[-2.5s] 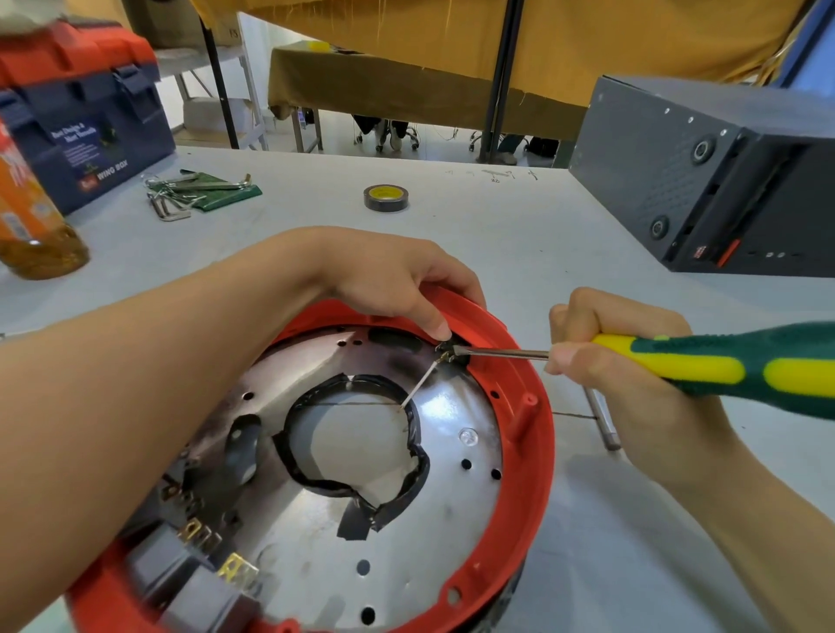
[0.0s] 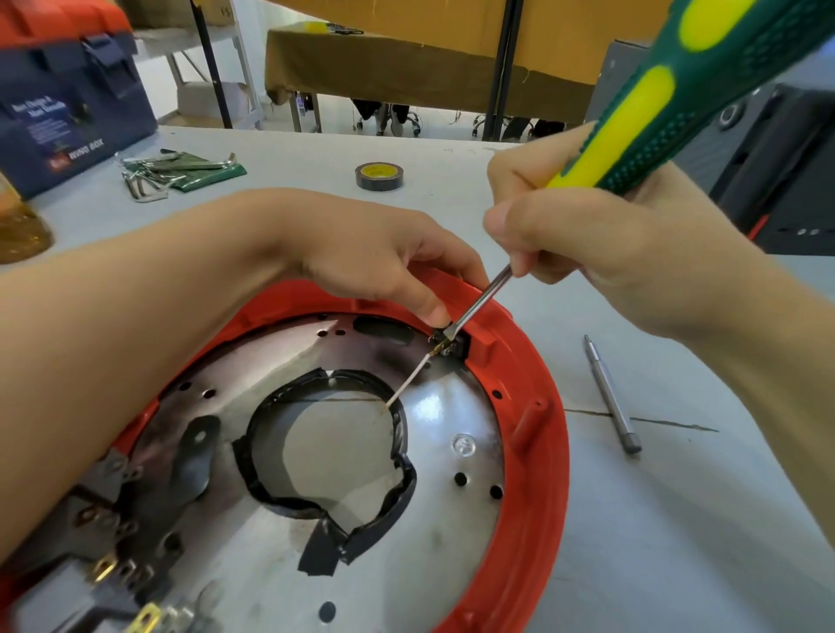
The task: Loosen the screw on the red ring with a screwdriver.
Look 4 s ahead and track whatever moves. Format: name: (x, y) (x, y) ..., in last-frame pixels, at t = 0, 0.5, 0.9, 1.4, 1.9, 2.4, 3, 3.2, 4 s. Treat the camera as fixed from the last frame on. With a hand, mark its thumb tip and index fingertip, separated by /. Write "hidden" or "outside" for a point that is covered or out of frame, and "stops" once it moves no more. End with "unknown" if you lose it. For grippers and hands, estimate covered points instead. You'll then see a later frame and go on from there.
green and yellow screwdriver: hidden (676, 140) hidden hidden hidden hidden (803, 235) (833, 254) (806, 272)
round cooker base with red ring: hidden (309, 474) hidden hidden hidden hidden (302, 480) (301, 488) (282, 505)

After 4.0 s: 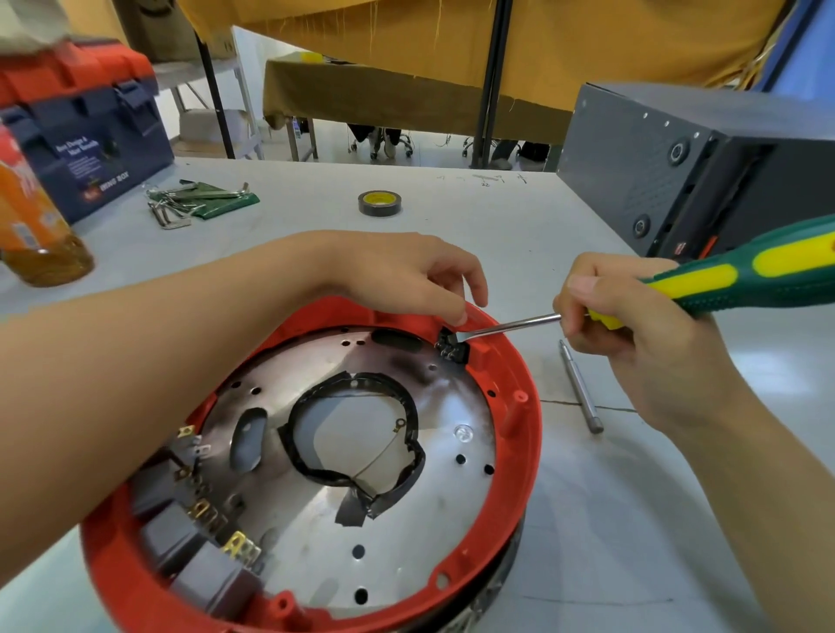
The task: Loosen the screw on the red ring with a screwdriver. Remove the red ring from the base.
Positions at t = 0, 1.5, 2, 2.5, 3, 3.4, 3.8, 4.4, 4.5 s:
green and yellow screwdriver: (685, 287) (704, 334) (681, 366) (690, 370) (569, 426) (577, 453) (570, 427) (561, 438) (561, 438)
round cooker base with red ring: (320, 470) (340, 471) (340, 471) (340, 471) (340, 471) (351, 474) (354, 457) (341, 440) (338, 443)
short white wire: (378, 454) (351, 443) (229, 396) (100, 347) hidden hidden hidden hidden hidden
left hand: (468, 316)/(487, 308) (388, 423)/(360, 432) (333, 364)/(343, 371) (108, 360)/(104, 340) (131, 377)/(141, 370) (229, 310)/(254, 286) (236, 293)/(285, 284) (287, 285)/(300, 251) (350, 294)/(356, 239)
right hand: (574, 292)/(584, 339) (573, 302)/(578, 348) (528, 350)/(541, 332) (612, 306)/(570, 290) (532, 429)/(517, 357) (549, 420)/(505, 380) (575, 370)/(524, 350) (543, 332)/(521, 313) (527, 308)/(507, 294)

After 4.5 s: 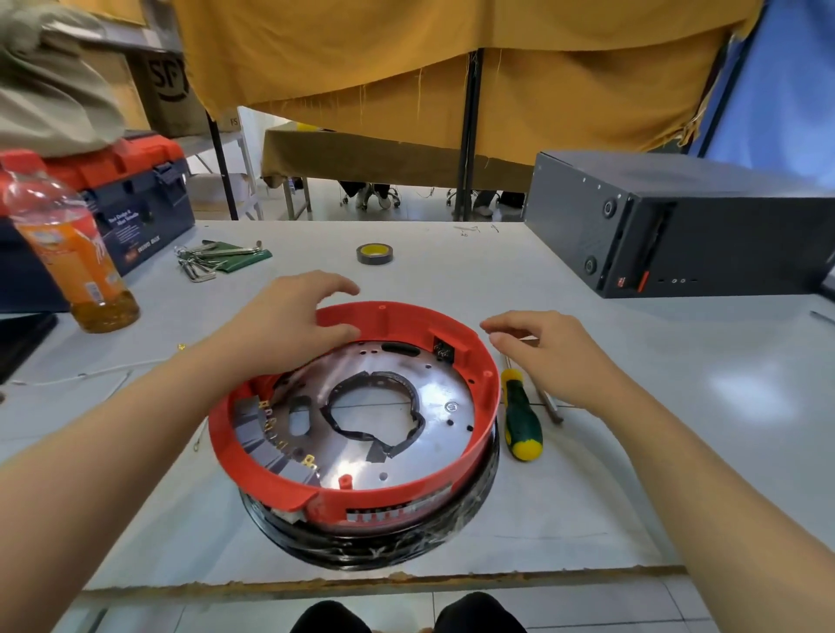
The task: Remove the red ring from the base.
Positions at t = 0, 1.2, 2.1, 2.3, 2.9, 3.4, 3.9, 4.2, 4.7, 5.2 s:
round cooker base with red ring: (356, 427) (367, 431) (380, 425) (388, 422) (399, 414) (358, 427) (356, 421) (356, 426) (357, 431) (353, 448)
black power socket: (444, 351) (479, 312) (252, 307) (242, 331) (248, 346) stops
gray push switch: (299, 472) (299, 472) (299, 472) (299, 472) (299, 472) (299, 472) (299, 472) (319, 486) stops
left hand: (359, 324)/(361, 284) (434, 332)/(453, 308) (258, 303)/(261, 286) (249, 329)/(252, 317) (274, 322)/(284, 309) (313, 497)/(350, 438) (322, 462)/(351, 424) (315, 462)/(342, 429) (321, 466)/(348, 424) (320, 465)/(346, 439)
right hand: (491, 329)/(476, 320) (482, 329)/(473, 287) (443, 340)/(422, 309) (447, 333)/(415, 307) (441, 321)/(424, 290) (370, 383)/(356, 383) (370, 451)/(342, 451) (372, 449)/(343, 454) (350, 456)/(331, 427) (353, 457)/(344, 453)

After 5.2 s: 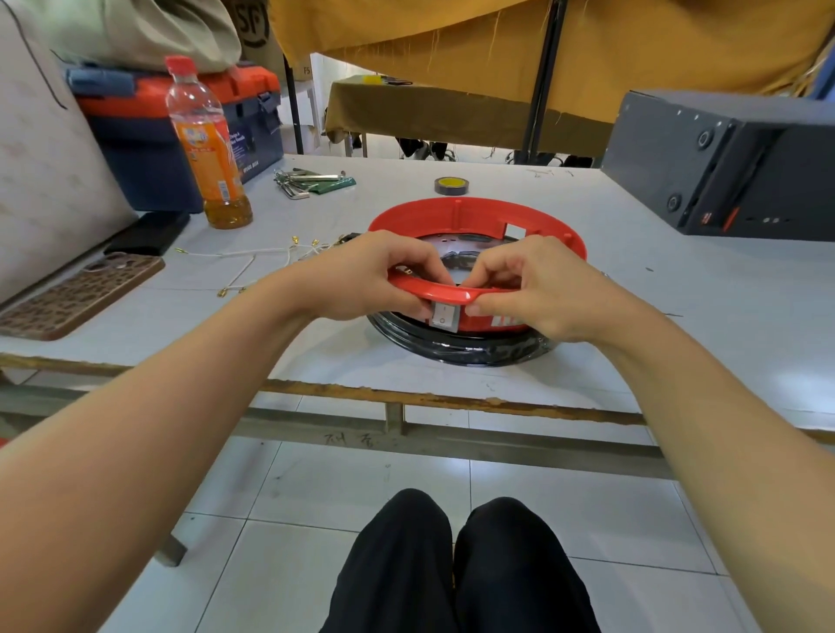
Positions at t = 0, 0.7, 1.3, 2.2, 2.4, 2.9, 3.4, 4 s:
round cooker base with red ring: (475, 281) (474, 280) (475, 279) (478, 268) (475, 264) (479, 261) (488, 254) (488, 254)
gray push switch: (444, 316) (446, 318) (447, 324) (426, 303) (432, 304) (429, 295) (356, 278) (359, 264)
left hand: (432, 313)/(455, 293) (447, 317)/(452, 299) (449, 332)/(446, 301) (430, 305)/(404, 280) (433, 303)/(419, 289) (444, 292)/(422, 288) (363, 268)/(362, 262) (370, 266)/(367, 229)
right hand: (461, 307)/(454, 302) (458, 308)/(455, 298) (460, 312)/(460, 308) (445, 294)/(446, 285) (443, 286)/(445, 276) (446, 283)/(446, 277) (471, 281)/(463, 275) (472, 282)/(455, 270)

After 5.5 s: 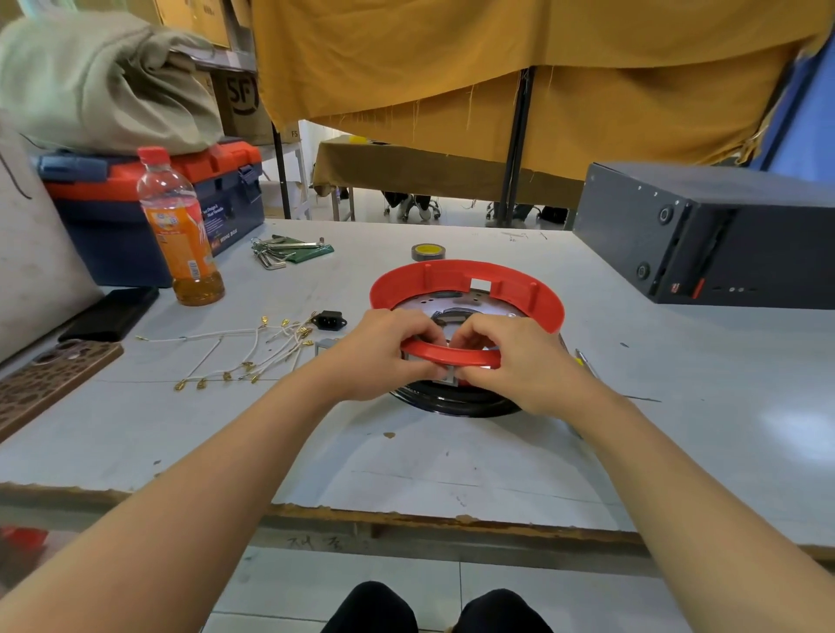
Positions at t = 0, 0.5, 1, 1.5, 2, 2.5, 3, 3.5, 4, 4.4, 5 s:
left hand: (446, 368)/(447, 353) (451, 371)/(445, 353) (456, 373)/(447, 355) (454, 374)/(451, 356) (449, 379)/(447, 358) (450, 382)/(445, 356) (433, 367)/(449, 356) (442, 391)/(447, 360) (445, 385)/(460, 352) (455, 386)/(455, 350) (457, 387)/(469, 367)
right hand: (451, 368)/(445, 350) (450, 367)/(449, 352) (447, 370)/(447, 351) (444, 374)/(457, 360) (442, 369)/(440, 347) (442, 375)/(452, 359) (454, 369)/(449, 357) (461, 361)/(456, 363) (459, 379)/(463, 369) stops

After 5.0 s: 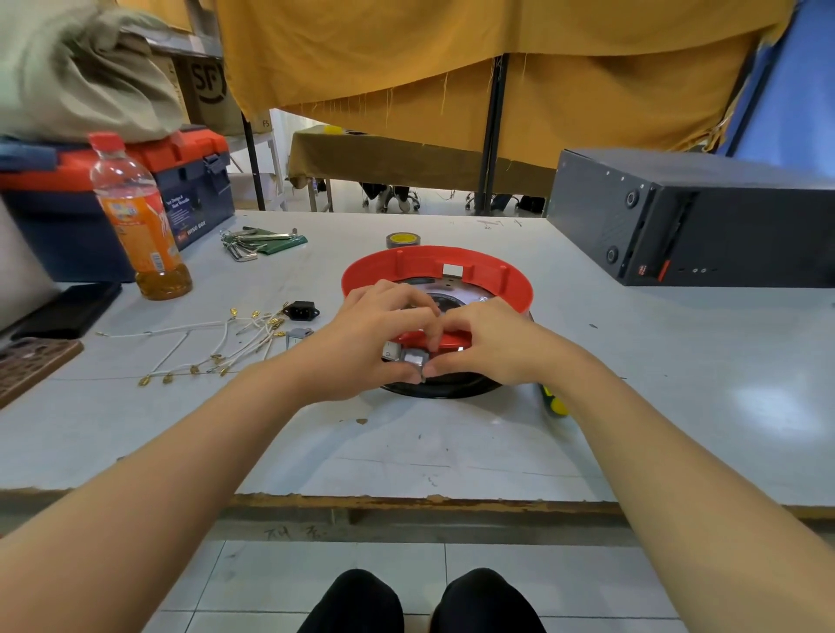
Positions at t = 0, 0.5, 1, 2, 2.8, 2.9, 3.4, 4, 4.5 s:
gray push switch: (414, 359) (410, 368) (342, 323) hidden (280, 329) stops
left hand: (428, 370)/(438, 350) (420, 371)/(430, 357) (354, 323)/(362, 305) (363, 328)/(373, 285) (425, 355)/(431, 332) (425, 355)/(430, 336) stops
right hand: (414, 364)/(428, 354) (415, 360)/(435, 355) (448, 337)/(457, 341) (415, 344)/(419, 323) (428, 351)/(428, 340) (436, 350)/(429, 343) (447, 345)/(428, 338) (447, 345)/(432, 339) (446, 345)/(438, 341)

